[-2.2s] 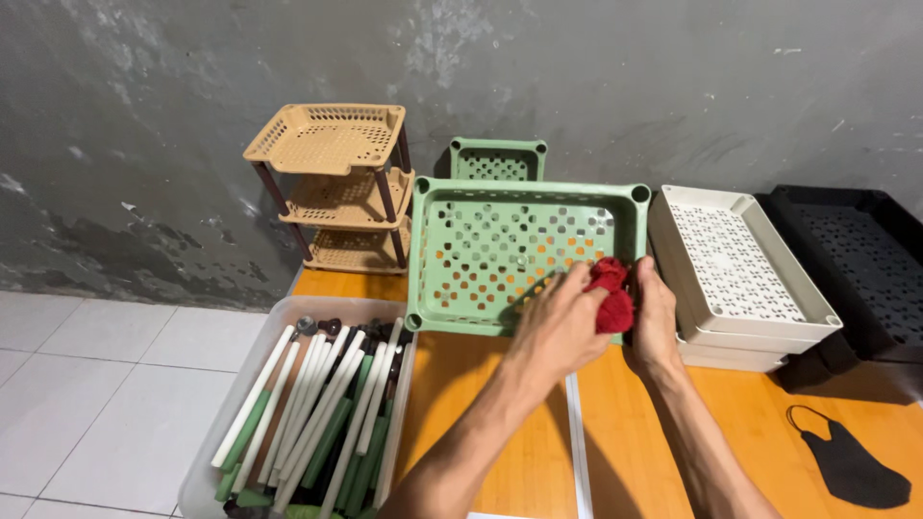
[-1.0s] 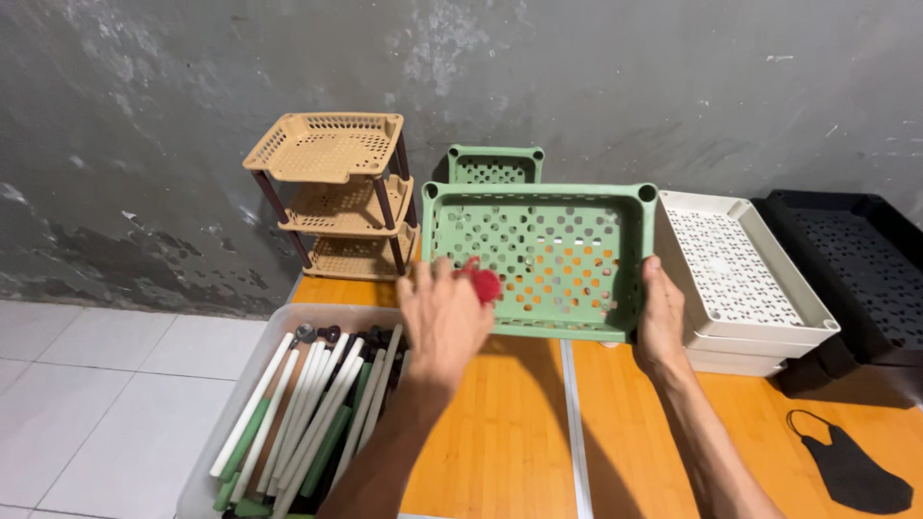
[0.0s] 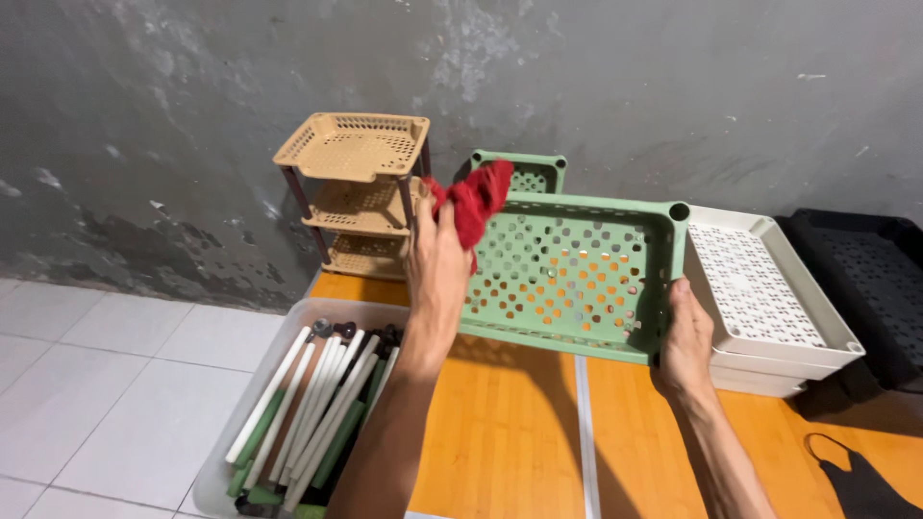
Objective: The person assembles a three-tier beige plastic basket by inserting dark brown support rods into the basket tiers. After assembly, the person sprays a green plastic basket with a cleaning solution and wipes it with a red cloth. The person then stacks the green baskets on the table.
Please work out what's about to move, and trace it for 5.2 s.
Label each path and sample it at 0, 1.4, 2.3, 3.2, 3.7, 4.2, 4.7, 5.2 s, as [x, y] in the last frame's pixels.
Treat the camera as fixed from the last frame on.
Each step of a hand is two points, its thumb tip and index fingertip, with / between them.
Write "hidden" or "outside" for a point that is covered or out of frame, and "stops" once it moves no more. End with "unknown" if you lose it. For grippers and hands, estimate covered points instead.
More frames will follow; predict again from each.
green perforated plastic basket: [562, 277] [545, 284] [537, 282] [523, 284] [514, 289] [524, 283] [515, 293] [531, 270]
red cloth: [473, 205] [479, 266] [567, 334] [477, 237] [599, 252] [630, 282] [618, 310] [603, 347]
left hand: [462, 243]/[445, 198] [464, 292]/[448, 270] [568, 354]/[547, 336] [511, 247]/[510, 254] [617, 265]/[611, 267] [627, 319]/[642, 270] [623, 334]/[636, 303] [593, 391]/[625, 344]
right hand: [683, 285]/[649, 282] [659, 283]/[631, 290] [660, 286]/[629, 292] [638, 289]/[608, 294] [631, 290]/[604, 282] [693, 294]/[625, 272] [701, 298]/[620, 283] [648, 273]/[602, 289]

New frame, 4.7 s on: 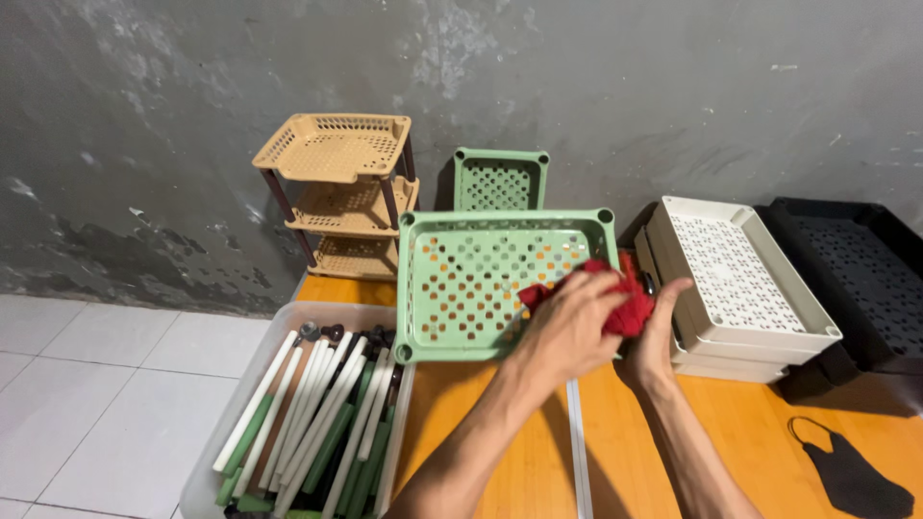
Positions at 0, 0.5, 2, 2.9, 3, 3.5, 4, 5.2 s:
green perforated plastic basket: [506, 285] [522, 262] [542, 276] [559, 250] [551, 267] [560, 256] [510, 281] [546, 267]
red cloth: [609, 301] [594, 338] [440, 227] [458, 280] [446, 222] [456, 292] [596, 258] [467, 287]
left hand: [614, 325]/[627, 294] [585, 383]/[616, 335] [455, 256]/[442, 201] [470, 323]/[458, 258] [464, 265]/[453, 202] [454, 343]/[461, 287] [560, 285]/[607, 259] [471, 309]/[462, 293]
right hand: [691, 288]/[611, 274] [639, 263]/[593, 281] [662, 271]/[628, 277] [675, 263]/[636, 265] [662, 266]/[626, 273] [672, 266]/[636, 266] [634, 284]/[606, 277] [657, 278]/[624, 281]

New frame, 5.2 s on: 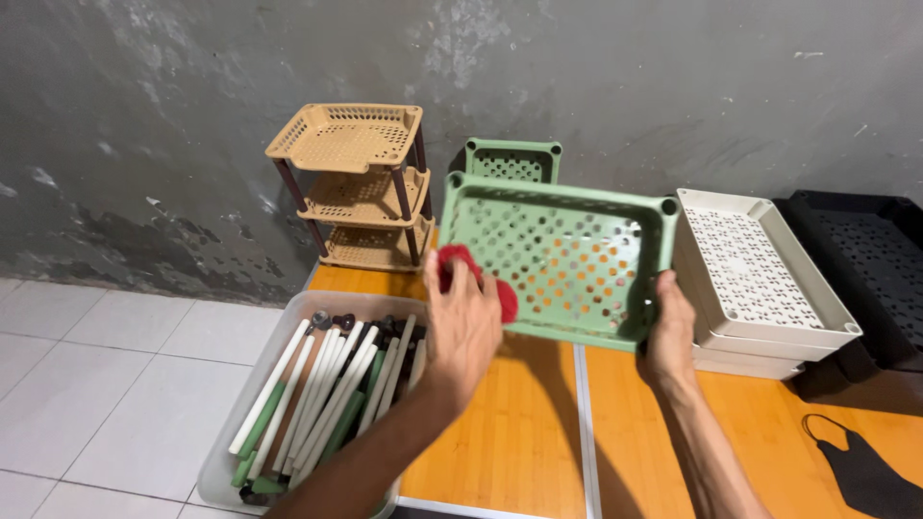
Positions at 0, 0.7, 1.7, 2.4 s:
green perforated plastic basket: [555, 262] [536, 267] [529, 266] [537, 271]
red cloth: [476, 281] [495, 243] [612, 288] [537, 315]
left hand: [480, 304]/[471, 288] [518, 274]/[475, 211] [642, 302]/[625, 308] [550, 329]/[523, 345]
right hand: [668, 274]/[634, 277] [653, 269]/[621, 273] [658, 272]/[609, 282] [663, 264]/[623, 272]

